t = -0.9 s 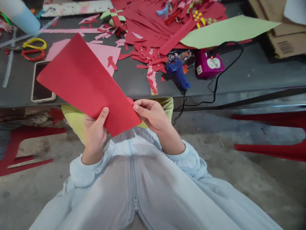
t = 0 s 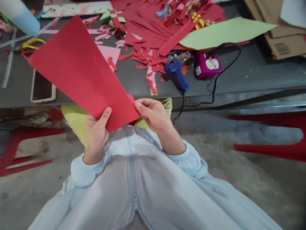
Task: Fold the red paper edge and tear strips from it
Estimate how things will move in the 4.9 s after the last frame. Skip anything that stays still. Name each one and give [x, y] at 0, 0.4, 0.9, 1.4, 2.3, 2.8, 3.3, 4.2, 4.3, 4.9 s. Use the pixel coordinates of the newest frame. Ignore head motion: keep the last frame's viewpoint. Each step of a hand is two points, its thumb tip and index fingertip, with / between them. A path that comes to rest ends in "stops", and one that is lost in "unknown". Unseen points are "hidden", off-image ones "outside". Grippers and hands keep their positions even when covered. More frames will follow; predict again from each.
red paper sheet: [84, 77] [101, 88] [110, 101] [109, 100] [106, 103] [102, 101] [104, 95] [109, 85] stops
narrow red paper strip: [131, 98] [133, 98] [134, 96] [133, 99] [134, 99] [137, 96] [144, 93] [138, 95] [135, 96] [115, 93]
right hand: [134, 103]/[133, 107] [133, 103]/[135, 107] [135, 101]/[136, 104] [134, 104]/[134, 108] [134, 105]/[135, 109] [138, 101]/[139, 103] [148, 98]/[148, 100] [142, 99]/[144, 100] [138, 101]/[140, 102] [131, 119]/[132, 115]

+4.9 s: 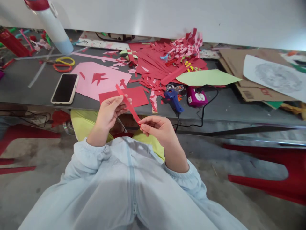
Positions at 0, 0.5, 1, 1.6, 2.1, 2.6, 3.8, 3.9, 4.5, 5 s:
narrow red paper strip: [128, 105] [125, 107] [139, 120] [142, 123] [142, 123] [141, 122] [140, 124] stops
left hand: [125, 94]/[126, 98] [124, 97]/[124, 100] [138, 121]/[138, 122] [142, 121]/[141, 130] [145, 121]/[139, 133] [145, 120]/[142, 122] [147, 122]/[144, 123] [147, 122]/[144, 123] [146, 124]/[141, 124] [144, 124]/[141, 125]
right hand: [139, 126]/[139, 124] [137, 140]/[135, 133] [140, 113]/[141, 110] [142, 111]/[148, 107] [142, 111]/[147, 106] [143, 110]/[147, 107] [141, 112]/[145, 108] stops

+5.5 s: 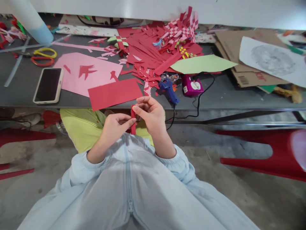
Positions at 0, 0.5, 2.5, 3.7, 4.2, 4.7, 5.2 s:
red paper sheet: [115, 93] [115, 93] [115, 93] [96, 54] [95, 86] [102, 92] [106, 90]
narrow red paper strip: [133, 121] [140, 113] [114, 58] stops
left hand: [139, 120]/[136, 124] [141, 128]/[140, 131] [104, 73]/[101, 72] [88, 63]/[76, 39] [93, 96]/[68, 84] [97, 102]/[90, 94] [105, 108]/[103, 103]
right hand: [133, 107]/[138, 102] [141, 98]/[147, 95] [156, 100]/[157, 100] [146, 105]/[148, 104] [102, 116]/[104, 110] [119, 97]/[117, 102] [126, 95]/[123, 100]

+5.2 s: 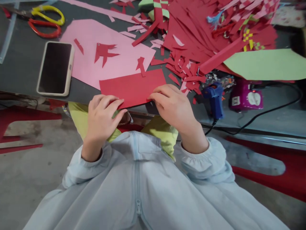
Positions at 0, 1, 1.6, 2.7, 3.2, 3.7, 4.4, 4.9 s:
left hand: [125, 109]/[123, 102] [121, 123]/[128, 113] [128, 120]/[124, 100] [122, 118]/[121, 99] [124, 119]/[120, 102] [122, 116]/[119, 102] [124, 115]/[122, 100] [123, 115]/[122, 98]
right hand: [156, 96]/[148, 100] [129, 100]/[128, 102] [130, 99]/[129, 102] [126, 99]/[132, 103] [126, 99]/[131, 103] [126, 99]/[132, 104] [142, 94]/[145, 100] [145, 94]/[150, 101]

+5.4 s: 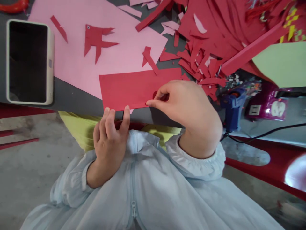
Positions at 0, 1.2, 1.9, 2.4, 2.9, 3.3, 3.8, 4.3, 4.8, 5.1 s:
left hand: [125, 125]/[130, 108] [125, 128]/[120, 110] [126, 126]/[120, 108] [126, 126]/[119, 110] [126, 126]/[120, 109] [125, 126]/[119, 109] [128, 130]/[124, 115] [125, 131]/[121, 112] [124, 127]/[123, 112] [128, 125]/[132, 110]
right hand: [149, 100]/[154, 107] [137, 102]/[144, 109] [139, 101]/[144, 109] [139, 102]/[144, 108] [140, 102]/[143, 109] stops

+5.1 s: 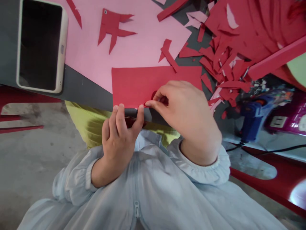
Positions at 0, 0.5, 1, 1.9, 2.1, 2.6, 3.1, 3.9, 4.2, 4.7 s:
red paper sheet: [156, 86] [158, 85] [157, 85] [157, 85] [157, 88] [145, 92] [142, 96] [145, 84] [146, 81] [147, 80]
left hand: [135, 122]/[142, 107] [137, 123]/[146, 106] [145, 124]/[148, 105] [144, 127]/[145, 107] [142, 130]/[142, 111] [130, 116]/[121, 93] [120, 112]/[119, 91] [126, 88]/[121, 73] [132, 88]/[122, 70] [132, 89]/[122, 68]
right hand: [151, 99]/[151, 106] [165, 101]/[166, 107] [167, 99]/[170, 107] [167, 98]/[170, 106] [164, 102]/[167, 109] [146, 114]/[151, 120] [141, 120]/[142, 115] [137, 127]/[136, 109] [147, 118]/[141, 115] [149, 115]/[143, 112]

